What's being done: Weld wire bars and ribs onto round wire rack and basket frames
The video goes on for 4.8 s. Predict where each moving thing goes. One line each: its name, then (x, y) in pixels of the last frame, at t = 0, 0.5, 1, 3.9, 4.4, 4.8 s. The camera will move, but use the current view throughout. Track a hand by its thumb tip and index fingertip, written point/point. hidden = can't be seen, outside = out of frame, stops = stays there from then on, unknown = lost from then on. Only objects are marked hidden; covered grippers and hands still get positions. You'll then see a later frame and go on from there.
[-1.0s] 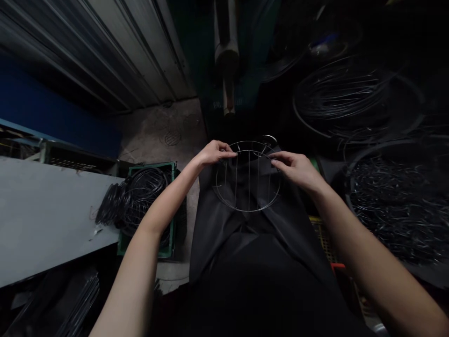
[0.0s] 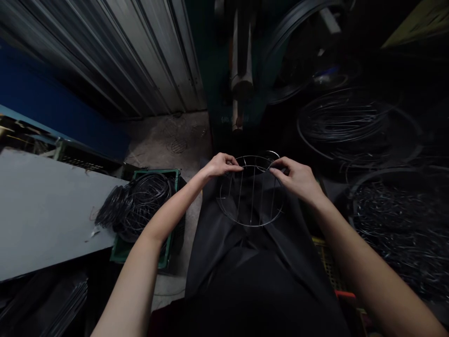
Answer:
right hand: (272, 170)/(270, 168) (271, 175)/(270, 173) (274, 166)/(271, 165) (289, 197)/(284, 196) (276, 178)/(275, 183) (275, 177)/(273, 181)

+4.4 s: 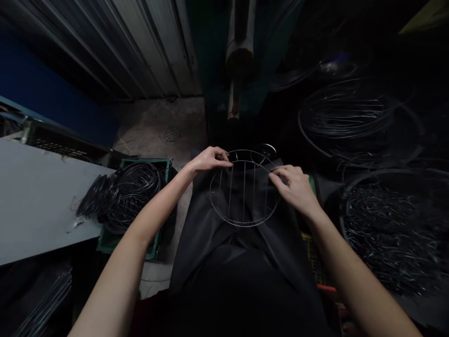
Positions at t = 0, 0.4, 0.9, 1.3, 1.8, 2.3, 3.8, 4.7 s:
left hand: (233, 167)/(229, 166) (232, 169)/(229, 156) (229, 172)/(232, 155) (230, 171)/(232, 156) (230, 173)/(232, 156) (232, 172)/(231, 152) (235, 172)/(232, 169) (229, 175)/(227, 171)
right hand: (271, 175)/(269, 180) (270, 174)/(268, 178) (267, 176)/(266, 179) (266, 176)/(266, 178) (268, 174)/(267, 176) (269, 173)/(268, 175) (270, 177)/(278, 156) (265, 178)/(270, 162)

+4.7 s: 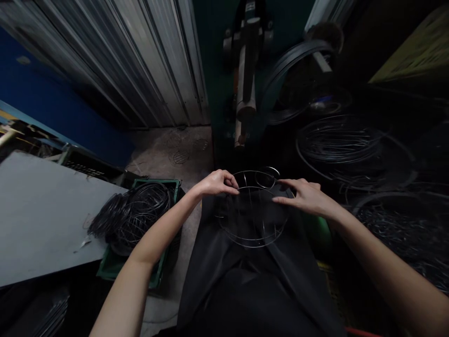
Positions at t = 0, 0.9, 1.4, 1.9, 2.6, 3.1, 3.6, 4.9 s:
round wire rack with parallel bars: (253, 216) (253, 207) (251, 202) (252, 212) (234, 215) (243, 204) (227, 188) (223, 181)
wire ring frame with short ribs: (252, 209) (253, 200) (254, 195) (267, 213) (263, 221) (255, 216) (241, 208) (228, 181)
left hand: (240, 194)/(237, 190) (240, 187)/(239, 184) (242, 179)/(241, 176) (256, 186)/(253, 183) (253, 227)/(252, 212) (252, 227)/(255, 208) (238, 212)/(248, 190) (231, 204)/(241, 184)
right hand: (272, 198)/(275, 184) (256, 167)/(253, 167) (255, 164)/(254, 169) (273, 175)/(274, 179) (284, 191)/(283, 198) (285, 192)/(281, 196) (271, 190)/(267, 193) (262, 163)/(259, 170)

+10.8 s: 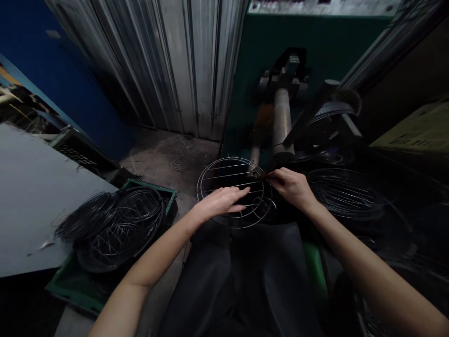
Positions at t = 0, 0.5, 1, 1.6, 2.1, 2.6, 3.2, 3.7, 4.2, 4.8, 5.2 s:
round wire rack with parallel bars: (232, 188) (228, 181) (226, 175) (240, 224) (264, 244) (259, 243) (255, 241) (258, 237) (298, 267) (246, 242) (242, 240)
wire ring frame with short ribs: (234, 193) (231, 186) (229, 179) (250, 226) (268, 245) (269, 238) (260, 242) (258, 243) (255, 244) (252, 246) (250, 243)
left hand: (244, 208)/(250, 189) (237, 200)/(246, 186) (233, 198)/(247, 187) (258, 254)/(262, 232) (272, 273)/(290, 258) unknown
right hand: (269, 179)/(265, 179) (268, 181)/(265, 181) (269, 179)/(265, 180) (331, 240)/(341, 229) (305, 279)/(305, 267) (309, 280)/(298, 278) (293, 276)/(287, 278) (290, 278)/(285, 284) unknown

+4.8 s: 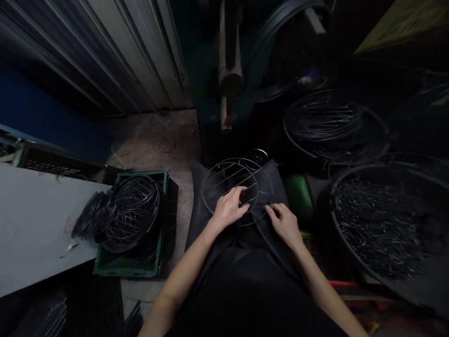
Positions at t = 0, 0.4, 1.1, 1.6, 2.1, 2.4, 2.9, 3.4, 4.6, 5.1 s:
round wire rack with parallel bars: (230, 190) (226, 190) (222, 183) (223, 181) (225, 181) (224, 186) (217, 188) (221, 181) (220, 170) (212, 177)
wire ring frame with short ribs: (238, 192) (236, 191) (230, 182) (237, 180) (237, 181) (239, 192) (236, 193) (235, 190) (223, 172) (217, 169)
left hand: (251, 205)/(249, 189) (255, 204)/(247, 195) (254, 201)/(245, 188) (244, 192)/(243, 179) (236, 185)/(239, 173) (236, 194)/(229, 180) (221, 193)/(224, 187) (227, 188)/(227, 179) (224, 177)/(224, 159) (226, 186)/(220, 168)
right hand: (267, 205)/(267, 212) (267, 206)/(268, 212) (264, 205)/(263, 209) (266, 203)/(265, 204) (268, 203)/(266, 205) (268, 205)/(266, 209) (277, 190)/(276, 193) (261, 169)/(258, 170) (259, 162)/(256, 163) (259, 162)/(250, 162)

